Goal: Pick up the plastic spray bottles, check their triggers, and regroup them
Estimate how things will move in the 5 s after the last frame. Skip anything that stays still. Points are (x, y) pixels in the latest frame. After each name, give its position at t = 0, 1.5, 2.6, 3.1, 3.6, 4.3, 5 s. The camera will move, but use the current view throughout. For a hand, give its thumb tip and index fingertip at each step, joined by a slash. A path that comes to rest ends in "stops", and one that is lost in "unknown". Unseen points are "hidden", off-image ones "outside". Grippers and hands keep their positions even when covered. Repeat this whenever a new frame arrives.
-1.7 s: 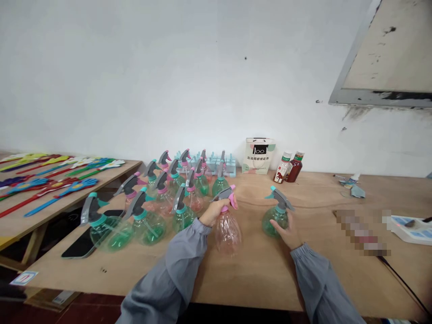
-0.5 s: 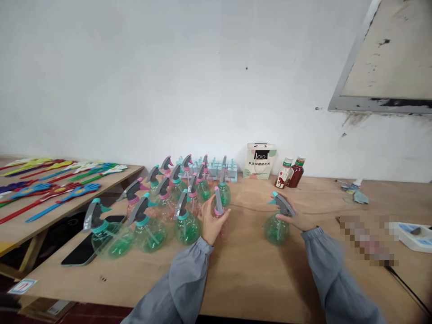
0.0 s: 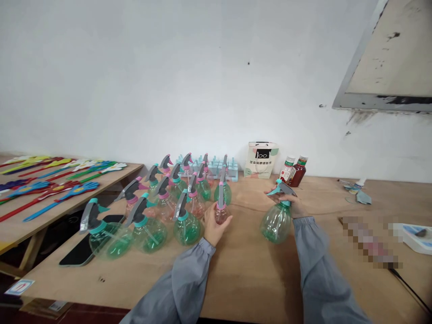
green spray bottle: (277, 219) (259, 227) (285, 213) (302, 213) (304, 204) (307, 190) (307, 190)
pink spray bottle: (221, 213) (221, 213) (222, 213) (221, 212) (221, 213) (231, 219) (255, 230)
left hand: (229, 216)/(218, 203) (229, 216)/(219, 203) (229, 216)/(219, 202) (229, 216)/(219, 203) (228, 216)/(218, 203) (234, 225)/(230, 209) (231, 195)/(216, 184)
right hand: (276, 198)/(270, 192) (256, 206)/(249, 199) (284, 193)/(282, 189) (295, 212)/(303, 205) unknown

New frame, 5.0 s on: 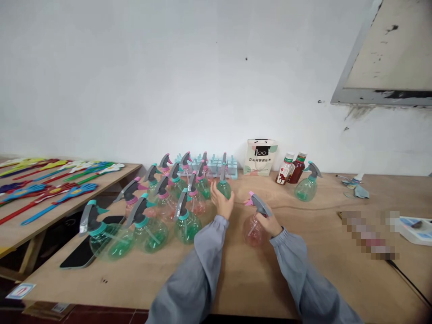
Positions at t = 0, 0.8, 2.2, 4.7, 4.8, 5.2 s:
pink spray bottle: (256, 227) (254, 225) (259, 228) hidden (322, 200) (322, 200)
green spray bottle: (223, 186) (223, 204) (223, 204) (231, 210) (236, 214) (254, 227)
left hand: (231, 193)/(216, 182) (230, 212)/(216, 198) (229, 212)/(217, 197) (236, 219)/(223, 203) (241, 223)/(229, 206) (249, 226)/(240, 207)
right hand: (251, 213)/(246, 195) (246, 205)/(243, 200) (250, 213)/(247, 210) unknown

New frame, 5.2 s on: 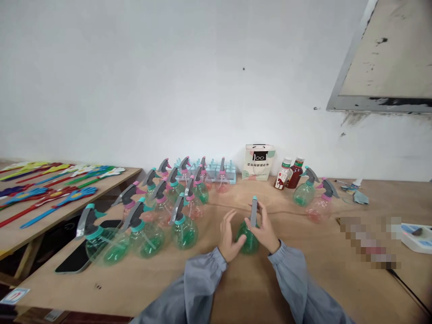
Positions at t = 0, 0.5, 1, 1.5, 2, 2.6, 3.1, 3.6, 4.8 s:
green spray bottle: (249, 233) (262, 234) (253, 230) (246, 232) (246, 232) (242, 235) (243, 237) (244, 241) hidden
pink spray bottle: (222, 178) (223, 176) (231, 197) (223, 211) stops
left hand: (245, 232)/(236, 212) (231, 180)/(216, 173) (236, 202)/(226, 194) (231, 219)/(220, 206) (230, 218)/(219, 206) stops
right hand: (244, 219)/(253, 200) (273, 211)/(270, 201) (256, 199)/(252, 192) (244, 204)/(235, 196) (241, 205)/(238, 198) (243, 207)/(239, 203) stops

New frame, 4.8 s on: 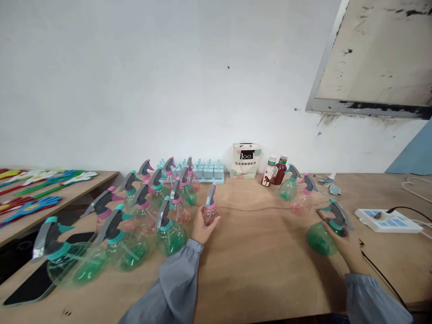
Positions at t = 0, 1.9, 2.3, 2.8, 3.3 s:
pink spray bottle: (209, 212) (229, 232) (233, 230) (246, 219) (241, 223)
green spray bottle: (170, 234) (170, 234) (170, 233) (208, 220) (206, 216)

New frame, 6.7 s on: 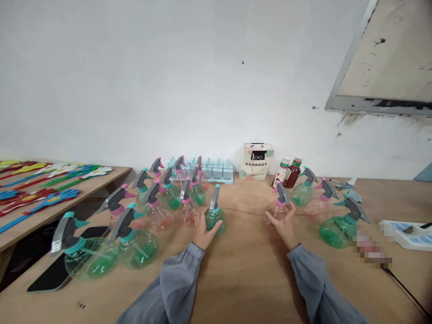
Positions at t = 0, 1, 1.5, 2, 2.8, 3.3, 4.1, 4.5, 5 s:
pink spray bottle: (277, 210) (282, 188) stops
green spray bottle: (215, 217) (215, 217) (226, 221) (239, 224) (247, 232) (245, 232) (240, 231) (238, 226) (240, 223)
pink spray bottle: (188, 209) (188, 209) (188, 209) (188, 209) (201, 214) stops
left hand: (218, 220)/(209, 208) (218, 221)/(209, 208) (230, 232)/(221, 213) (188, 207)/(162, 201) (209, 216)/(195, 205) (209, 216)/(196, 205) (209, 216)/(196, 205) (208, 219)/(194, 208) (223, 228)/(233, 223)
right hand: (266, 212)/(286, 199) (273, 190)/(290, 193) (225, 221)/(232, 193) (232, 207)/(230, 196) (245, 206)/(235, 198) (245, 208)/(235, 202) (241, 208)/(235, 201) (244, 203)/(239, 192) (250, 201)/(247, 186)

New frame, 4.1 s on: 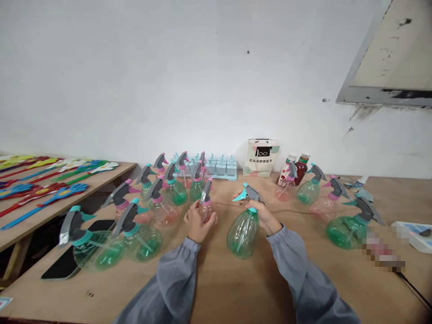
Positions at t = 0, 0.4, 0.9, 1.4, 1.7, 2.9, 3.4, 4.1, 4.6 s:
green spray bottle: (244, 229) (242, 224) (244, 220) (245, 222) (246, 221) hidden (300, 203) stops
pink spray bottle: (205, 211) (206, 211) (208, 210) (208, 210) (208, 210) (207, 210) (221, 220) (249, 236) (252, 234)
green spray bottle: (198, 187) (198, 187) (198, 187) (198, 187) (198, 187) (198, 187) (198, 187) (198, 184) (205, 212)
left hand: (212, 212)/(199, 201) (211, 216)/(197, 204) (227, 225)/(237, 220) (240, 243)/(229, 217) (240, 245)/(230, 216) (215, 214)/(203, 200) (231, 227)/(219, 209) (207, 186)/(191, 176) (212, 214)/(199, 204)
right hand: (245, 205)/(238, 198) (248, 200)/(243, 189) (254, 198)/(251, 183) (256, 201)/(257, 188) (260, 198)/(258, 191) unknown

